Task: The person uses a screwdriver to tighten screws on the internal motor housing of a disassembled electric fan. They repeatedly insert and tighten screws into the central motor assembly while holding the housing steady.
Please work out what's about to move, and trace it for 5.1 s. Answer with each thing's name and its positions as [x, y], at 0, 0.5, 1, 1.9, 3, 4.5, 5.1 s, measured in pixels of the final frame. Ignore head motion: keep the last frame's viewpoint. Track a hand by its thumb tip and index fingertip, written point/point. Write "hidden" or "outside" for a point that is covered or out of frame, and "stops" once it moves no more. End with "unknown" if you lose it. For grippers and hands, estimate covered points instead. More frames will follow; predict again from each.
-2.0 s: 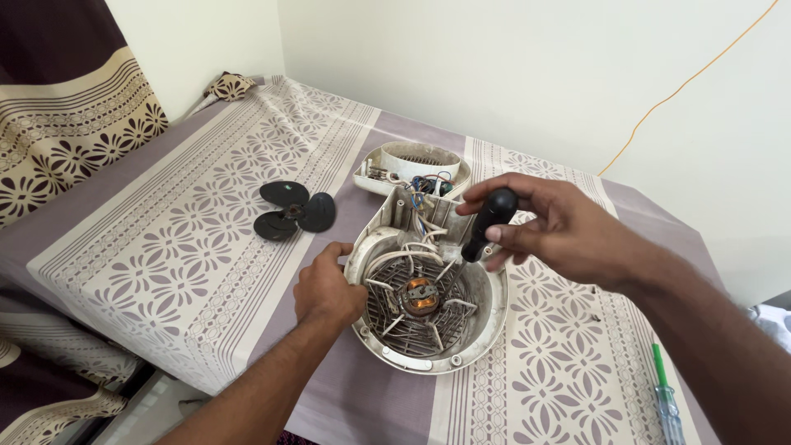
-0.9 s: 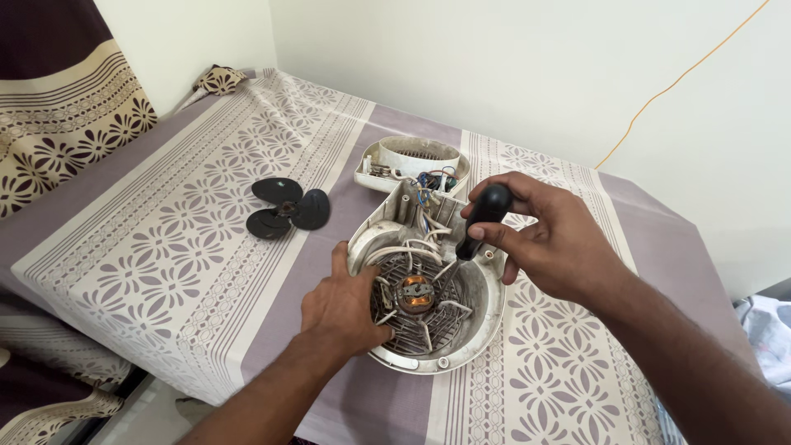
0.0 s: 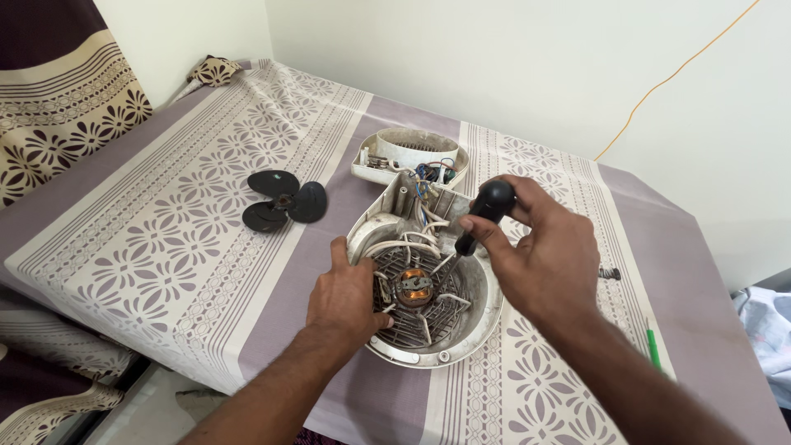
black-handled screwdriver: [467, 244] [466, 243] [467, 240] [465, 232] [491, 216] [517, 216] [508, 222]
left hand: [390, 327]/[367, 274] [390, 326]/[370, 270] [392, 325]/[368, 271] [392, 323]/[372, 270] [398, 298]/[372, 263] [498, 209]/[514, 247] [381, 322]/[379, 257]
right hand: [463, 222]/[489, 192] [461, 217]/[495, 198] [460, 217]/[496, 199] [478, 210]/[479, 178] [511, 182]/[536, 165] [553, 199]/[581, 180] [543, 192]/[561, 173]

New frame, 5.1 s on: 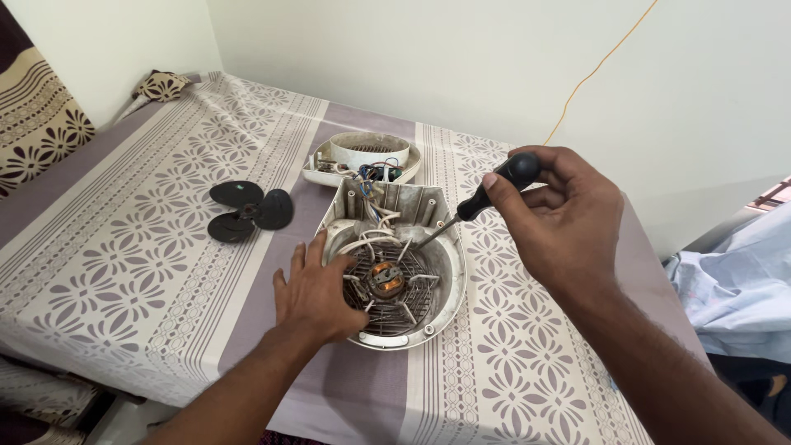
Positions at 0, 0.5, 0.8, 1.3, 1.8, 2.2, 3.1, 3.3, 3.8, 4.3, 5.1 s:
black-handled screwdriver: [467, 210] [455, 217] [450, 218] [450, 219] [453, 218] [463, 208] [471, 208] [489, 216] [511, 231] [533, 256] [510, 287]
left hand: [358, 322]/[351, 260] [361, 327]/[345, 262] [361, 327]/[347, 266] [366, 330]/[346, 261] [372, 316]/[349, 253] [400, 250]/[388, 247] [479, 231]/[483, 237] [488, 245]/[490, 238] [497, 264]/[502, 253] [515, 287]/[514, 277] [486, 329]/[479, 315]
right hand: [494, 180]/[509, 162] [478, 191]/[492, 170] [477, 189]/[490, 171] [475, 194]/[489, 172] [477, 193]/[492, 173] [491, 186]/[506, 166] [490, 260]/[506, 249] [490, 269]/[509, 255] [505, 283]/[515, 270] [523, 302]/[524, 294] [494, 323]/[492, 320]

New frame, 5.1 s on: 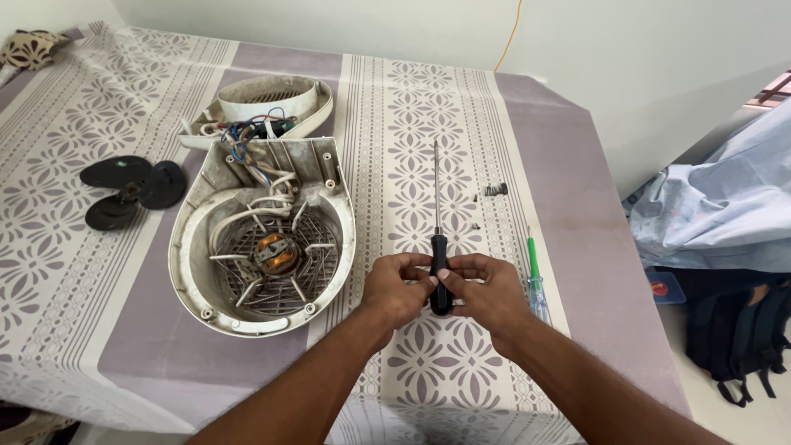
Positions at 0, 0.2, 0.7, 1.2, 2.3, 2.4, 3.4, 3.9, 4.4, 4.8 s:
black-handled screwdriver: [439, 240] [437, 248] [436, 253] stops
left hand: [435, 280]/[432, 264] [431, 286]/[426, 273] [425, 291]/[419, 278] [420, 289]/[414, 278] [458, 222]/[455, 216] [465, 216]/[461, 211] [489, 226]/[481, 212] [487, 232]/[485, 223] [486, 229]/[482, 219] [479, 217]/[480, 209]
right hand: [443, 273]/[445, 269] [439, 281]/[440, 278] [432, 284]/[436, 285] [426, 284]/[430, 283] [484, 221]/[490, 223] [495, 216]/[500, 219] [496, 226]/[494, 212] [492, 230]/[489, 221] [491, 227]/[492, 221] [490, 211]/[495, 209]

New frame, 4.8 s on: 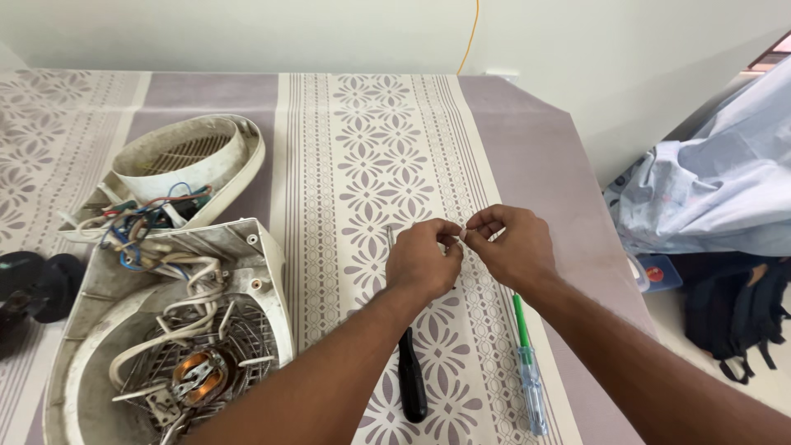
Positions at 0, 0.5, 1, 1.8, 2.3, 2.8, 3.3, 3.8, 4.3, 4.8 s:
small metal screw: [462, 235] [446, 229] [419, 247] [344, 250] [296, 275] [298, 304] [294, 306] [290, 312] hidden hidden
left hand: [456, 248]/[458, 235] [440, 237]/[440, 232] [413, 252]/[412, 249] [333, 259]/[335, 251] [257, 366]/[200, 290] [266, 373]/[190, 285] [272, 369]/[186, 279] [266, 360]/[193, 278] stops
right hand: [469, 236]/[474, 232] [451, 232]/[457, 231] [424, 247]/[426, 246] [349, 248]/[351, 247] [303, 282]/[307, 272] [306, 308]/[305, 296] [308, 308]/[306, 297] [300, 314]/[299, 302] [303, 320]/[294, 312] [285, 328]/[281, 324]

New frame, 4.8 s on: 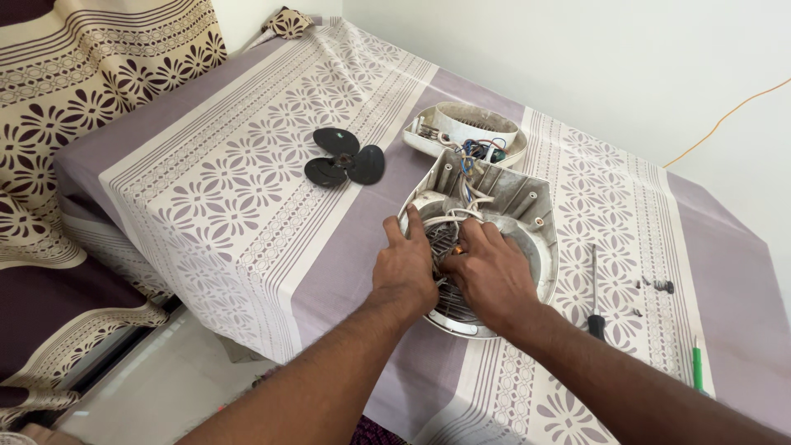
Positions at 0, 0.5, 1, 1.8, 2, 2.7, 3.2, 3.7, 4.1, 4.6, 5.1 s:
left hand: [423, 290]/[403, 206] [425, 292]/[406, 208] [431, 289]/[406, 208] [432, 294]/[409, 209] [434, 296]/[411, 211] [454, 304]/[420, 215] stops
right hand: [451, 275]/[445, 272] [455, 280]/[448, 276] [459, 282]/[447, 275] [458, 251]/[452, 242] [463, 255]/[451, 247] [467, 247]/[480, 248] [471, 245]/[489, 247] [467, 246]/[481, 240] [469, 257]/[471, 257] [463, 257]/[473, 250] [468, 265]/[464, 254]

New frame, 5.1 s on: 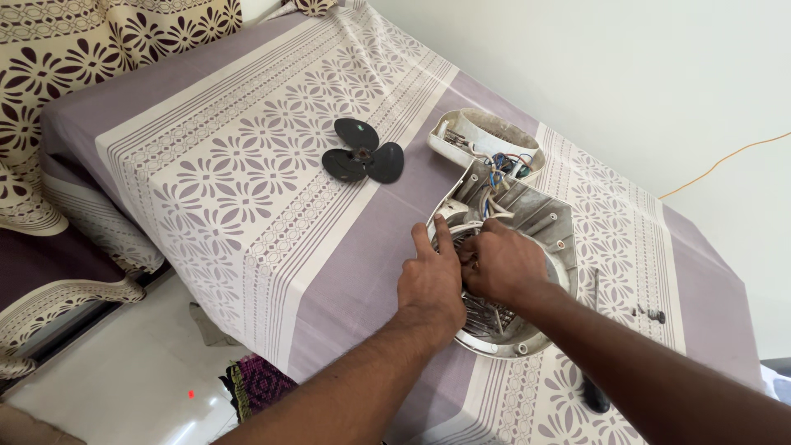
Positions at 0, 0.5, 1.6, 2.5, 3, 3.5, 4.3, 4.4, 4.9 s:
black-handled screwdriver: [596, 393] [596, 393] [596, 393] [596, 393] [563, 333] [618, 283] [523, 208] [513, 206] [527, 177]
left hand: [449, 311]/[429, 217] [444, 310]/[422, 212] [525, 254]/[523, 243] [515, 277]/[510, 305] [516, 295]/[518, 322] [569, 265]/[573, 287] [483, 197]/[478, 219] [481, 200]/[472, 217] [498, 179]/[499, 188]
right hand: [467, 273]/[463, 261] [473, 278]/[470, 258] [547, 277]/[550, 262] [548, 350]/[547, 353] [529, 356]/[528, 360] [578, 315]/[576, 313] [489, 250]/[487, 242] [483, 245]/[482, 236] [524, 204]/[527, 190]

